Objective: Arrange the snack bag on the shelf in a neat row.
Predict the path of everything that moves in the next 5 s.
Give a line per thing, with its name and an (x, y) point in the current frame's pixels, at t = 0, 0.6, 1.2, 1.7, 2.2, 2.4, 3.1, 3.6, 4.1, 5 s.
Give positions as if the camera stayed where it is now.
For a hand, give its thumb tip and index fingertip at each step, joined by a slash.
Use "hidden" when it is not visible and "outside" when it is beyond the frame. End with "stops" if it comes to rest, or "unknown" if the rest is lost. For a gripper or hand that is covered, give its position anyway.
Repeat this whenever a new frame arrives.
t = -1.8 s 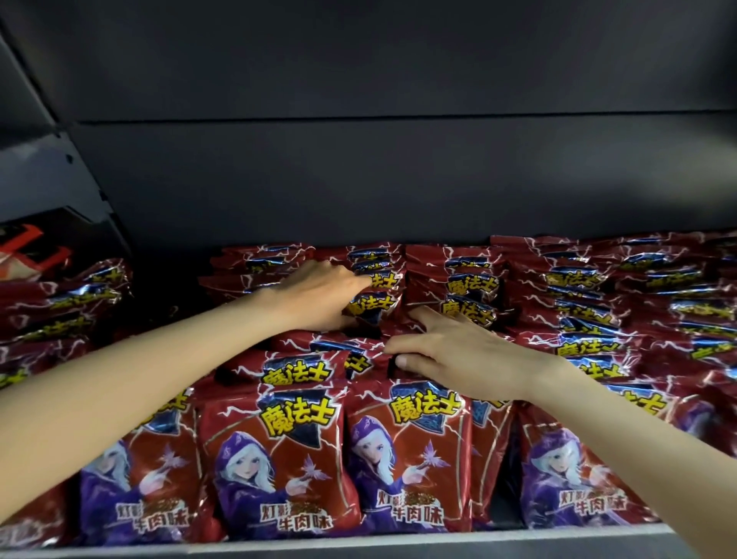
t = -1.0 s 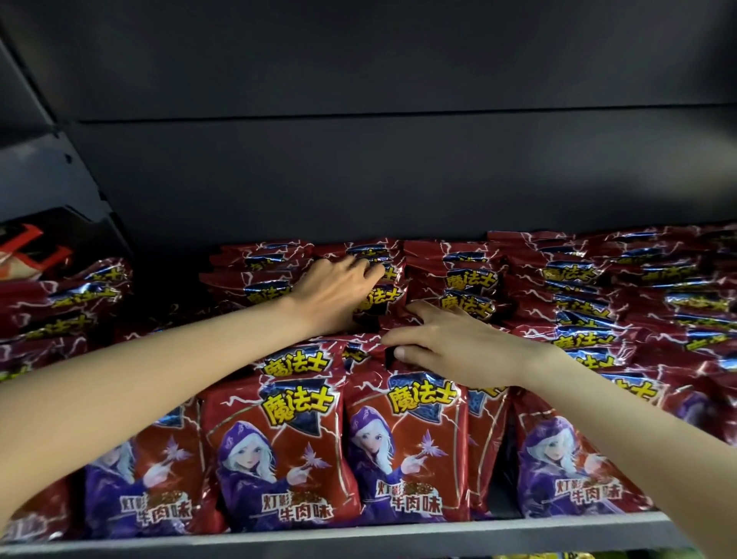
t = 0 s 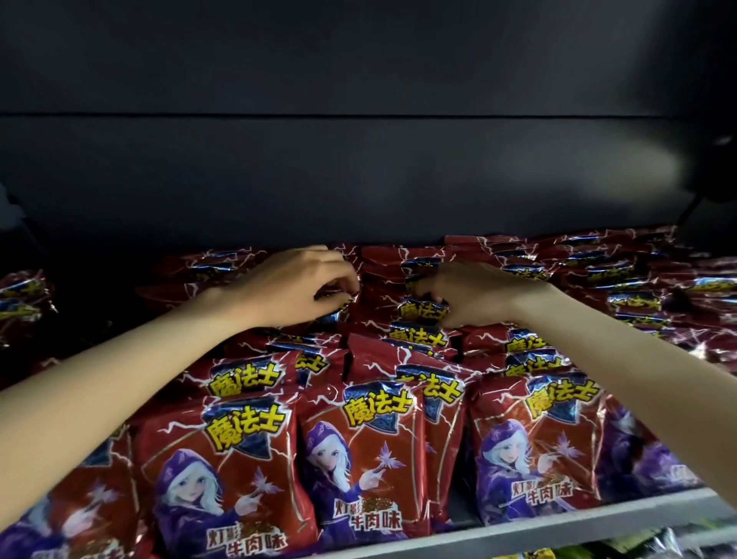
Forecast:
left hand: (351, 296)/(360, 284) (338, 315)/(356, 277) (332, 317)/(346, 276) (337, 308)/(336, 270) (403, 277)/(408, 258) (441, 307)/(447, 268) (461, 299)/(441, 264) (492, 279)/(478, 267) (492, 279)/(495, 260) (587, 284)/(567, 268)
right hand: (432, 318)/(406, 282) (424, 305)/(379, 270) (415, 307)/(382, 265) (404, 291)/(398, 279) (526, 270)/(519, 262) (542, 293)/(535, 284) (518, 284)/(492, 262) (534, 283)/(540, 268) (569, 263)/(570, 244) (612, 272)/(604, 252)

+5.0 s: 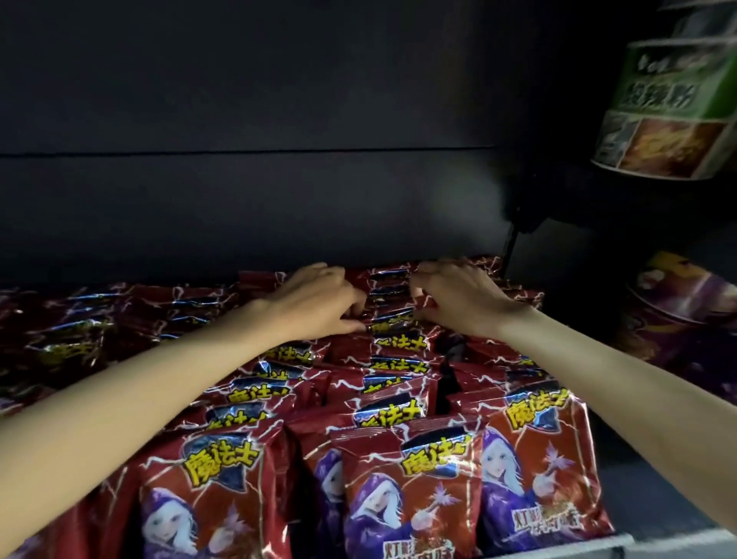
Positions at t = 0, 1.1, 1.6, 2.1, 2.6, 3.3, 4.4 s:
red snack bag: hidden (490, 324) (490, 324) (494, 312) (486, 304) (510, 320) (504, 322)
left hand: (374, 323)/(367, 304) (410, 291)/(408, 283) (444, 305)/(454, 292) (446, 327)/(459, 298) (445, 325)/(456, 303) (463, 321)/(490, 286) (379, 341)/(383, 324)
right hand: (408, 309)/(407, 287) (506, 293)/(492, 276) (519, 315)/(502, 314) (507, 297)/(504, 284) (493, 288)/(487, 266) (518, 307)/(523, 292) (494, 294)/(499, 279)

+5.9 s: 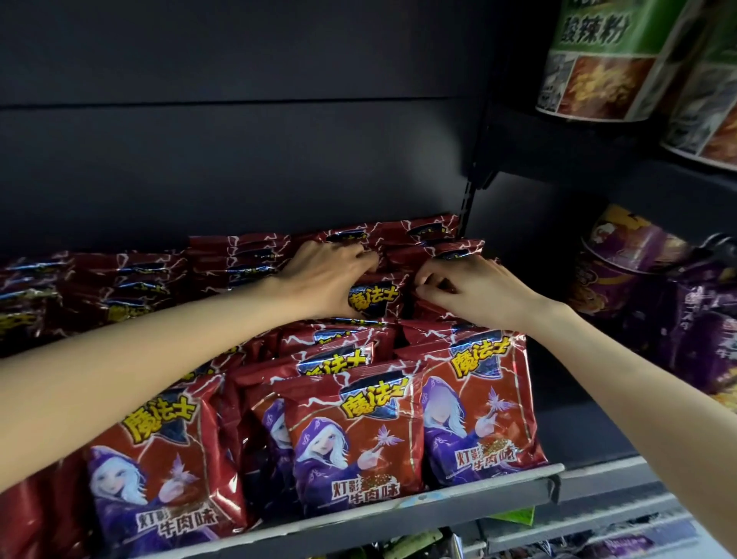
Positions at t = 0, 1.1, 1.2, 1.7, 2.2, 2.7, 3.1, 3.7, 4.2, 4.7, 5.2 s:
red snack bag: (366, 300) (303, 293) (303, 293) (303, 293) (303, 293) (303, 293) (303, 293) hidden hidden hidden hidden
red snack bag: hidden (228, 319) (228, 319) (228, 319) (242, 312) (274, 309) (275, 298) (278, 303) (275, 303) (275, 303) hidden
red snack bag: hidden hidden hidden hidden hidden hidden hidden hidden hidden (116, 321) (165, 315)
left hand: (373, 313)/(380, 250) (210, 303)/(222, 291) (213, 306)/(230, 294) (226, 321)/(250, 305) (236, 326)/(246, 300) (264, 326)/(259, 296) (238, 303)/(256, 273) (273, 319)/(284, 267) (133, 269)/(150, 269) (108, 313)/(134, 280) (145, 333)/(168, 289)
right hand: (416, 285)/(414, 282) (336, 287)/(331, 277) (333, 290)/(325, 275) (297, 298)/(299, 290) (307, 325)/(300, 306) (305, 327)/(297, 312) (305, 322)/(302, 304) (313, 316)/(323, 295) (260, 286)/(255, 282) (220, 296)/(195, 296) (213, 305)/(200, 295)

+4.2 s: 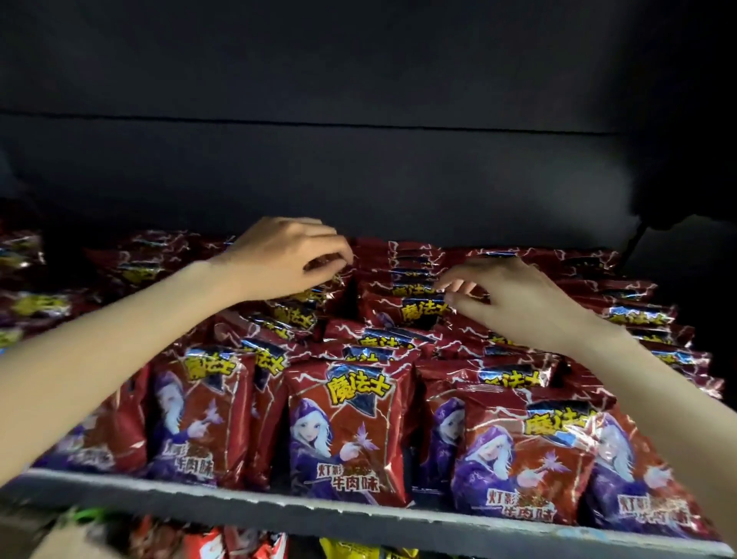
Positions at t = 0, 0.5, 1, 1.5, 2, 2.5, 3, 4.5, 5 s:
red snack bag: hidden (298, 299) (321, 301) (329, 295) (342, 300) (336, 303) (336, 303) (336, 303) hidden
left hand: (345, 261)/(348, 261) (296, 292)/(314, 267) (315, 313)/(332, 279) (339, 310)/(334, 273) (338, 310)/(345, 262) (325, 277)/(325, 251) (218, 299)/(246, 262) (240, 296)/(249, 259) (196, 314)/(218, 296)
right hand: (442, 292)/(431, 287) (389, 294)/(366, 290) (381, 301)/(368, 290) (380, 299)/(371, 292) (378, 300)/(363, 288) (369, 283)/(358, 278) (288, 302)/(266, 264) (274, 311)/(296, 307) (263, 315)/(280, 289)

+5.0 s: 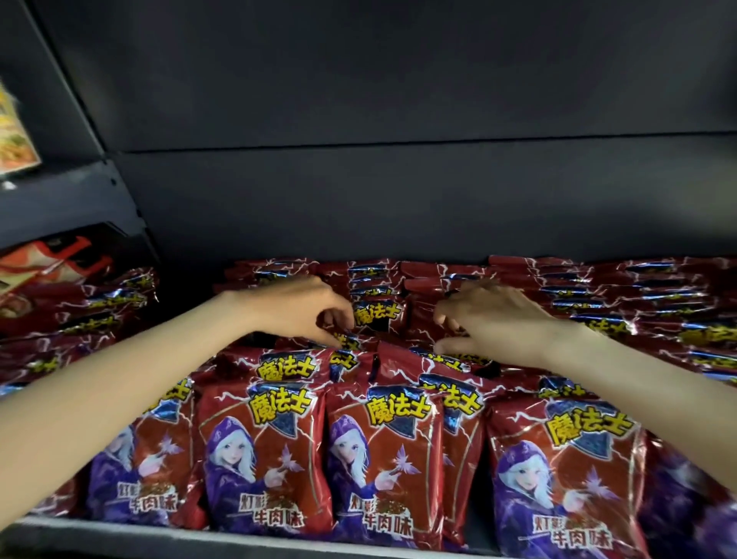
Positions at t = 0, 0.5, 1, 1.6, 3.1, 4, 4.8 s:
red snack bag: (343, 343) (338, 335) (349, 329) (351, 336) hidden hidden hidden
left hand: (343, 346)/(357, 326) (358, 343)/(371, 316) (368, 324)/(368, 301) (339, 322)/(384, 292) (238, 319)/(253, 299) (223, 335)/(229, 319) (256, 339)/(274, 288)
right hand: (427, 346)/(430, 316) (408, 381)/(391, 325) (432, 388)/(408, 345) (438, 386)/(416, 346) (321, 315)/(307, 297) (305, 344)/(280, 324) (293, 375)/(267, 340)

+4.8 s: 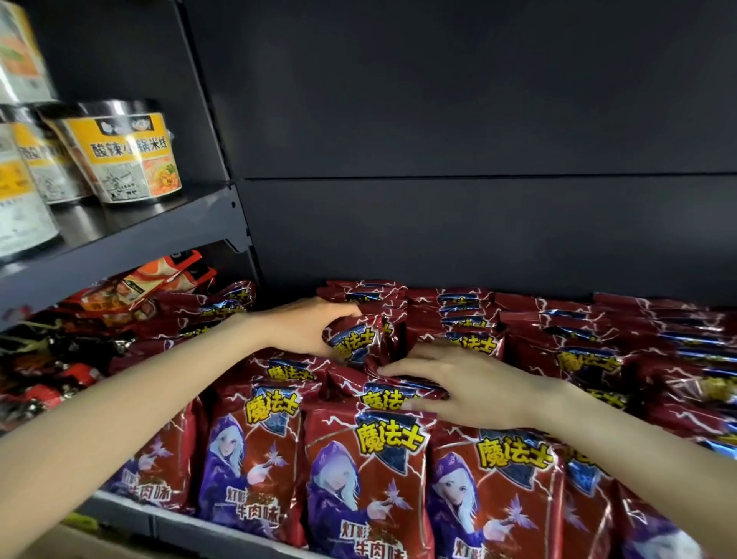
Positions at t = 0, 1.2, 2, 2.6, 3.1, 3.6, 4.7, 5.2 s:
left hand: (351, 359)/(365, 310) (334, 353)/(351, 324) (353, 347)/(375, 307) (359, 338)/(365, 316) (354, 308)/(358, 301) (278, 350)/(289, 342) (554, 321)/(551, 326) outside
right hand: (399, 402)/(370, 363) (359, 404)/(346, 361) (358, 402)/(347, 362) (362, 406)/(350, 356) (374, 405)/(358, 352) (379, 410)/(353, 359) outside/(698, 372) outside

